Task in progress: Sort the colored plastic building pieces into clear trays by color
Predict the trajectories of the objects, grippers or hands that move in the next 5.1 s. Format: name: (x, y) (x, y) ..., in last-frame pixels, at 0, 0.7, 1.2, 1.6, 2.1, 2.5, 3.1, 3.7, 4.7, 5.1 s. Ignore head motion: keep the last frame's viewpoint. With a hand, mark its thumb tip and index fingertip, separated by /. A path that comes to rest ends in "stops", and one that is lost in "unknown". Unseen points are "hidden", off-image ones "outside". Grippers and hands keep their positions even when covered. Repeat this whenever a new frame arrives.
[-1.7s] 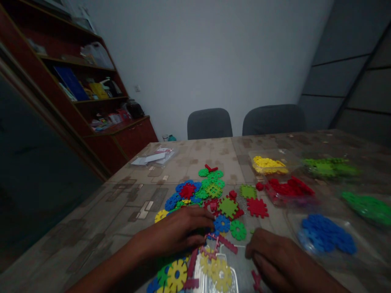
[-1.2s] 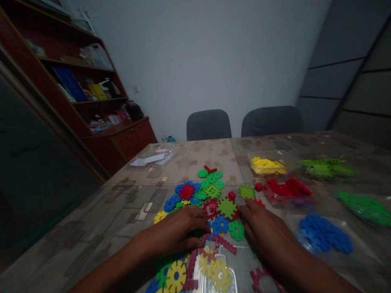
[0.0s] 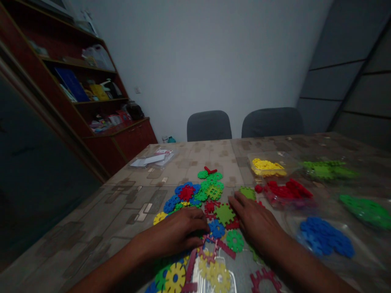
lime green solid square piece: (225, 214) (225, 214) (225, 214) (225, 214) (225, 214) (225, 214) (220, 215) (223, 218) (223, 226) (224, 231)
left hand: (203, 245)/(210, 239) (205, 242)/(211, 238) (203, 231)/(210, 232) (203, 232)/(213, 226) (204, 259)/(208, 240) (207, 220)/(220, 207) (206, 215)/(218, 209) (214, 228)/(227, 215) (215, 235)/(224, 216) (218, 238)/(229, 221)
right hand: (244, 214)/(229, 201) (262, 190)/(254, 184) (291, 172)/(279, 170) (258, 244)/(245, 245) (257, 252)/(238, 242) (267, 274)/(242, 253) (264, 270)/(239, 248) (262, 250)/(249, 243) (268, 263)/(248, 234) (266, 268)/(246, 232)

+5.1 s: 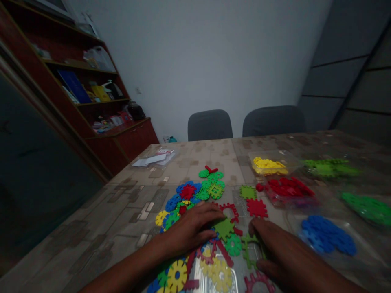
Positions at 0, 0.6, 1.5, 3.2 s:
lime green solid square piece: (224, 229) (223, 233) (324, 151) hidden
lime green square frame piece: (252, 251) (251, 242) (331, 153) hidden
left hand: (219, 236)/(230, 219) (216, 240)/(229, 213) (208, 219)/(222, 212) (204, 217)/(214, 214)
right hand: (267, 266)/(247, 230) (253, 235)/(249, 237) (328, 149)/(334, 159) unknown

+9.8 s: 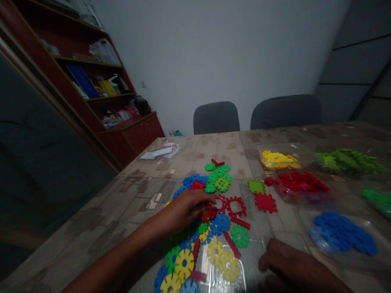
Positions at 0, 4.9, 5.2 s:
left hand: (206, 207)/(217, 208) (207, 208)/(214, 206) (211, 222)/(217, 224)

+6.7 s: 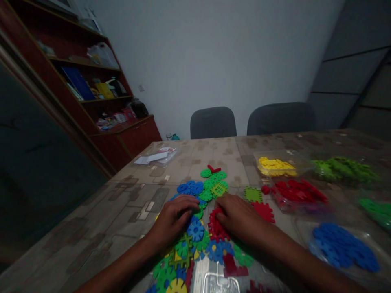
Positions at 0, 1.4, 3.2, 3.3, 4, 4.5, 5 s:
red square frame piece: (218, 221) (237, 268) hidden hidden hidden hidden hidden
red solid square piece: (217, 228) (220, 249) (225, 246) stops
yellow flower-shaped disc: hidden hidden hidden hidden hidden (193, 228) (217, 196)
left hand: (192, 209)/(201, 212) (196, 216)/(205, 220) (183, 236)/(193, 226) (177, 247)/(192, 226) (177, 244)/(198, 230) (195, 231)/(193, 229) (221, 194)/(215, 192)
right hand: (221, 214)/(220, 214) (246, 277)/(234, 271) unknown

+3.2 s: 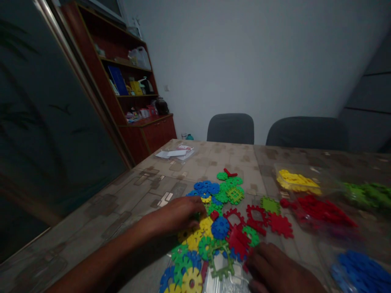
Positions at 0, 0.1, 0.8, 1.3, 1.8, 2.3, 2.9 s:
yellow flower-shaped disc: hidden hidden hidden (209, 224) (236, 199) hidden hidden
left hand: (199, 229)/(209, 222) (193, 238)/(208, 222) (193, 235)/(213, 227) (211, 227)/(209, 224) (241, 197)/(233, 194) (289, 163)/(286, 162) (210, 206)/(214, 202)

